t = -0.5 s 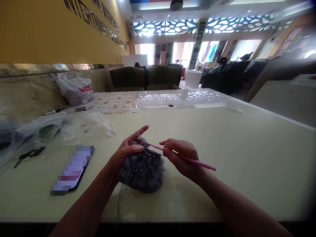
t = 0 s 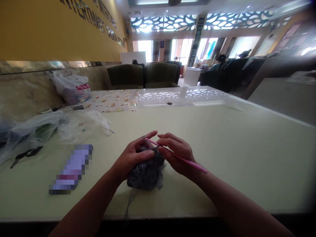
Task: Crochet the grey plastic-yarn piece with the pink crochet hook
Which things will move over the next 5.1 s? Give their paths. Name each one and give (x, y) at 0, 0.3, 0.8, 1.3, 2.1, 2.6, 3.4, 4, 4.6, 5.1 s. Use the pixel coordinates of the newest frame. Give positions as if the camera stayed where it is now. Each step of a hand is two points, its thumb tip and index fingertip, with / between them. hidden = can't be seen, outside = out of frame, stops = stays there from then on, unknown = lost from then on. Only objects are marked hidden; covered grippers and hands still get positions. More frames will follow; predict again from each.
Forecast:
grey crocheted plastic-yarn piece: (146, 170) (146, 166) (144, 151) (153, 162) (151, 165) (154, 166) (147, 174) (144, 168) (143, 170) (144, 168)
pink crochet hook: (177, 155) (180, 151) (177, 154) (163, 165) (172, 149) (175, 153) (172, 166) (178, 146) (182, 149) (182, 151)
left hand: (154, 151)/(157, 132) (148, 150)/(154, 134) (146, 147)/(150, 133) (152, 147)/(149, 130) (149, 149)/(151, 132) (151, 146)/(148, 126) (152, 152)/(154, 130) (148, 152)/(153, 133) (147, 153)/(152, 129) (149, 154)/(145, 122)
right hand: (159, 148)/(156, 149) (163, 147)/(159, 151) (159, 148)/(162, 156) (153, 150)/(156, 156) (156, 145)/(162, 153) (158, 144)/(163, 153) (156, 152)/(160, 160) (161, 146)/(165, 154) (162, 146)/(167, 154) (161, 147)/(169, 157)

